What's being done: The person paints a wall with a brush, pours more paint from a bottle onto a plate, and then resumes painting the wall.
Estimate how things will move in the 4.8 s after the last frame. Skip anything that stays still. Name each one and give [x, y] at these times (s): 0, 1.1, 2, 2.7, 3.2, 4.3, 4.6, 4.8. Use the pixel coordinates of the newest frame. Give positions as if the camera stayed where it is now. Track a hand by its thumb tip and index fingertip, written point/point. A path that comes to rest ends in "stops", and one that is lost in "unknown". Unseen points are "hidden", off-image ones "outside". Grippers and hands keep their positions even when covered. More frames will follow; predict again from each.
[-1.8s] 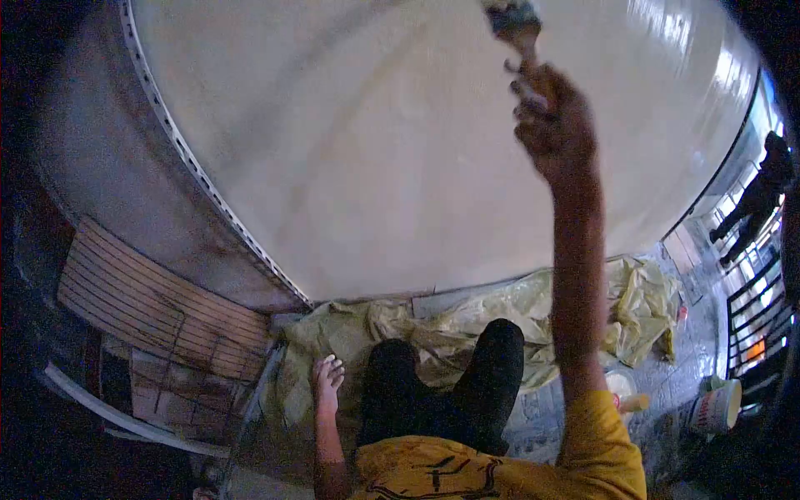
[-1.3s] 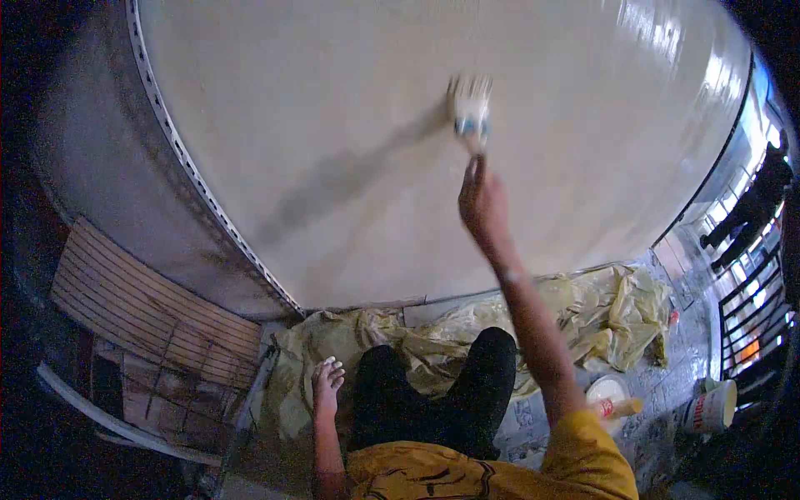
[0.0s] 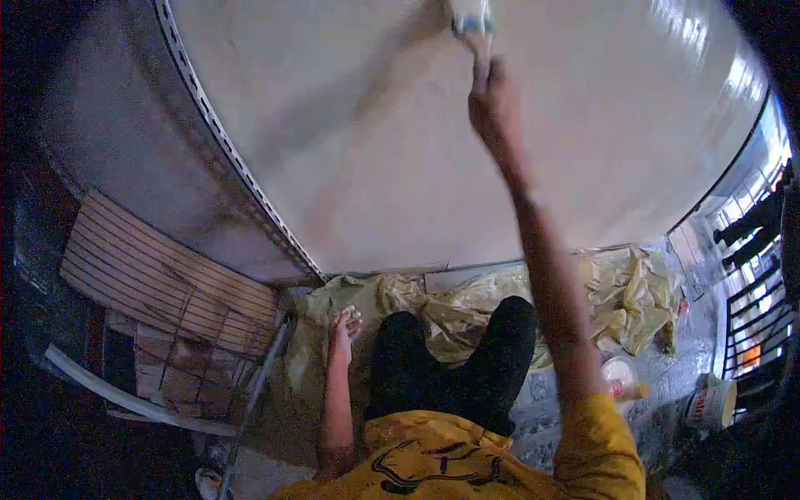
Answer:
wooden paintbrush with blue band: [475, 27] hidden [458, 164] [454, 153] [452, 145] outside [508, 128] [489, 205]

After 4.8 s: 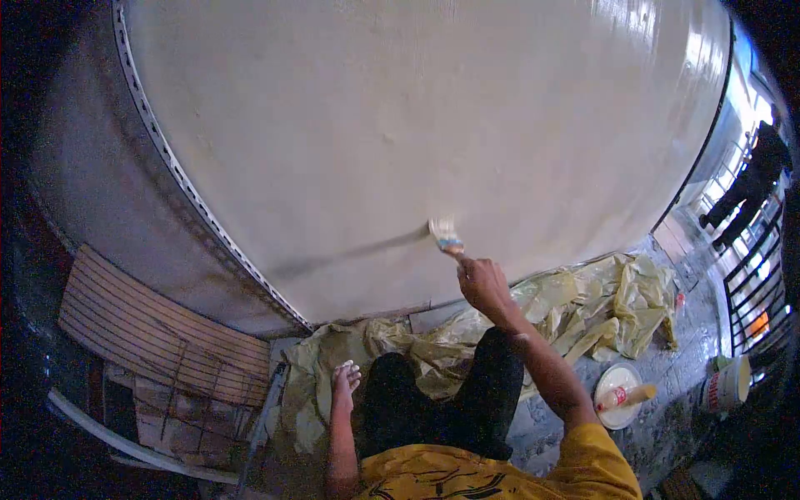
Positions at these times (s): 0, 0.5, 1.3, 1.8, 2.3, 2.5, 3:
wooden paintbrush with blue band: [451, 245] [480, 11] [460, 219] [458, 216] [456, 213] [450, 242] [465, 171]
right hand: [465, 264]/[463, 256] [497, 69]/[496, 44] [473, 222]/[482, 229] [531, 10]/outside [465, 252]/[467, 250] [461, 271]/[461, 266] [487, 176]/[487, 175]

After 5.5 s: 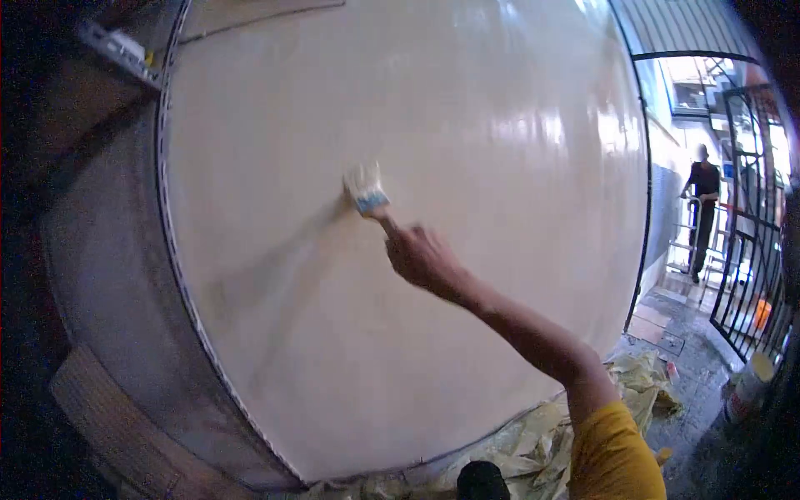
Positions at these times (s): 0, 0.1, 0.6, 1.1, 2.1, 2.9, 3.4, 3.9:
wooden paintbrush with blue band: [372, 204] [384, 290] [377, 188] [376, 255] [378, 363] [362, 354] [420, 433] [543, 445]
right hand: [394, 241]/[385, 214] [408, 323]/[395, 299] [408, 180]/[403, 184] unknown

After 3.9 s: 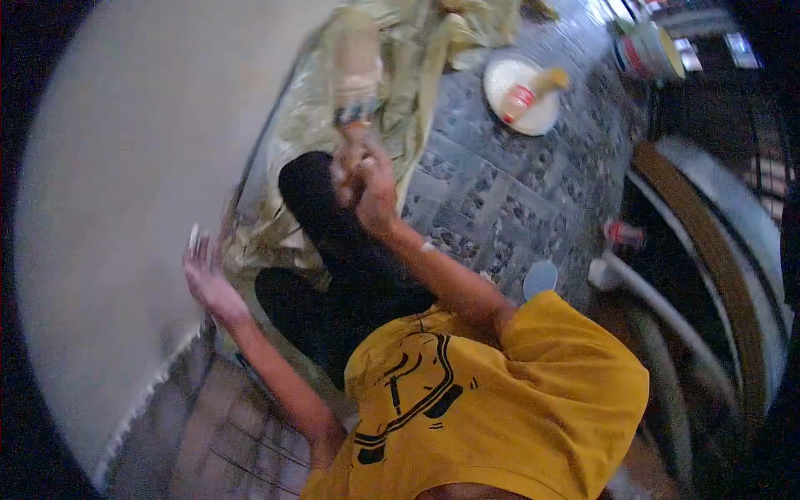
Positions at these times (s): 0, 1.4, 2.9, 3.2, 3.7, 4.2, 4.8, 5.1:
wooden paintbrush with blue band: [356, 115] [512, 169] [523, 178] [525, 175] [504, 203] [487, 190] [498, 186] [487, 191]
plastic bottle with red label: [518, 102] [518, 102] [456, 177] [450, 174] [435, 156] [447, 166] [461, 163] [459, 170]
left hand: [186, 268]/[192, 237] [244, 243]/[249, 228] [466, 201]/[451, 172] [457, 196]/[445, 171] [449, 171]/[424, 151] [452, 175]/[440, 160] [457, 171]/[478, 146] [455, 173]/[482, 157]
right hand: [359, 163]/[348, 145] [491, 161]/[507, 166] [522, 195]/[524, 193] [529, 188]/[530, 183] [506, 220]/[505, 219] [496, 206]/[492, 205] [511, 199]/[508, 191] [502, 199]/[500, 194]

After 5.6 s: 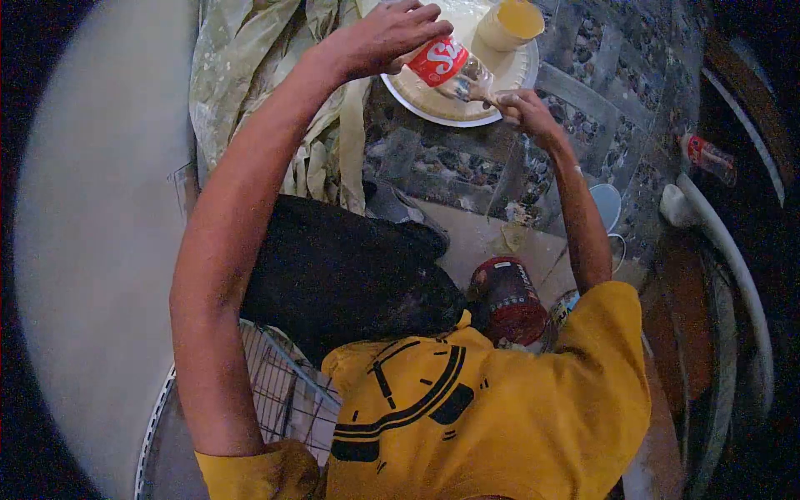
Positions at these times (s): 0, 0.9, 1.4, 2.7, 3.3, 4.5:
wooden paintbrush with blue band: [475, 91] [494, 62] [461, 48] [501, 85] [567, 31] [513, 16]
plastic bottle with red label: [438, 59] [402, 19] [384, 25] [399, 10] [406, 12] [415, 20]
left hand: [418, 54]/[447, 27] [386, 44]/outside [374, 46]/[348, 0] [390, 36]/outside [397, 39]/outside [405, 49]/[380, 3]
right hand: [500, 99]/[494, 108] [517, 94]/[519, 92] [494, 73]/[498, 68] [523, 121]/[535, 116] [609, 48]/[620, 49] [529, 15]/[534, 6]

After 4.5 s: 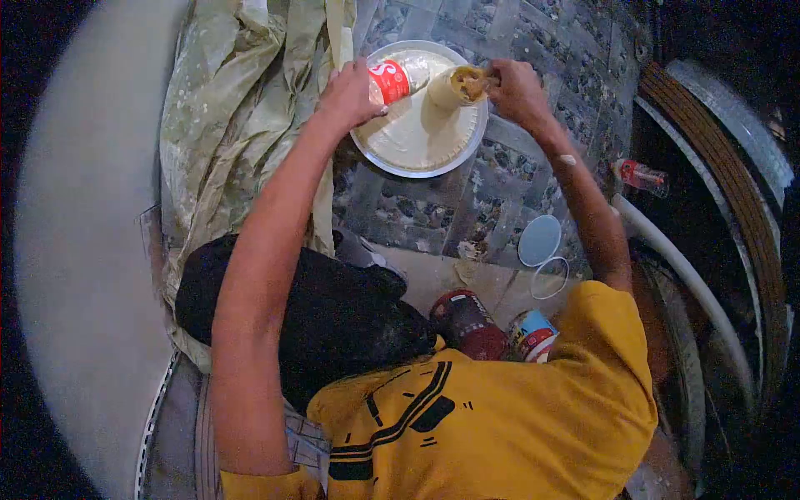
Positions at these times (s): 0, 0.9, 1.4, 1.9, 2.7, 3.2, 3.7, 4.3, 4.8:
wooden paintbrush with blue band: [475, 82] [522, 124] [466, 131] [459, 112] hidden hidden hidden [130, 397] [113, 460]
plastic bottle with red label: [389, 81] [393, 108] [393, 109] [385, 114] stops
left hand: [380, 110]/[360, 64] [385, 132]/[371, 87] [387, 135]/[370, 89] [282, 96]/[269, 83] [172, 412]/[167, 400] [177, 426]/[176, 412] [205, 430]/[202, 420] [226, 434]/[222, 424] [229, 432]/[226, 422]
right hand: [489, 82]/[493, 74] [558, 164]/[554, 154] [488, 177]/[475, 169] [459, 171]/[445, 150] unknown

